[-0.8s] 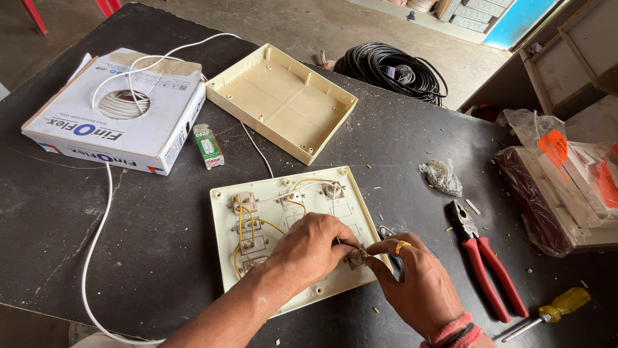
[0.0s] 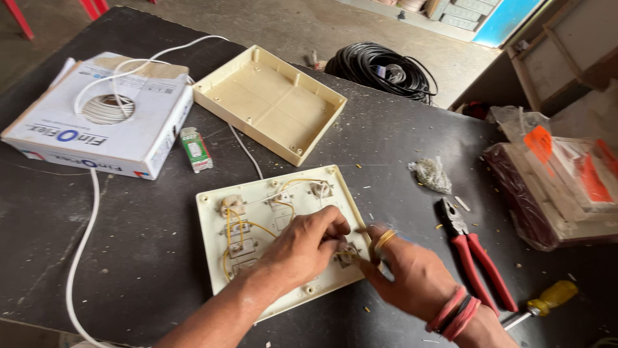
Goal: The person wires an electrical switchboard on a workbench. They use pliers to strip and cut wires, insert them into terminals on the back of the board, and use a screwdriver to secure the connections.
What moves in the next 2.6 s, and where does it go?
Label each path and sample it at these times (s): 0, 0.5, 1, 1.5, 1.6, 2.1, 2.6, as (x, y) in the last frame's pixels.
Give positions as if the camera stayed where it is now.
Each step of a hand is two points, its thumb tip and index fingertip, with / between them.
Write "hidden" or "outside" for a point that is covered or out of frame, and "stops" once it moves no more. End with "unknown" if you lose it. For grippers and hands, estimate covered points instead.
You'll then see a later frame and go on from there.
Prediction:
clear-handled tester screwdriver: hidden (395, 225) (378, 233) (370, 233) (368, 232) (367, 232) (374, 234)
left hand: (342, 243)/(345, 232) (340, 246)/(346, 247) stops
right hand: (366, 265)/(362, 240) (402, 235)/(412, 204) (383, 237)/(388, 204) (380, 241)/(371, 196) (380, 241)/(370, 199) (380, 245)/(366, 198) (384, 239)/(383, 193)

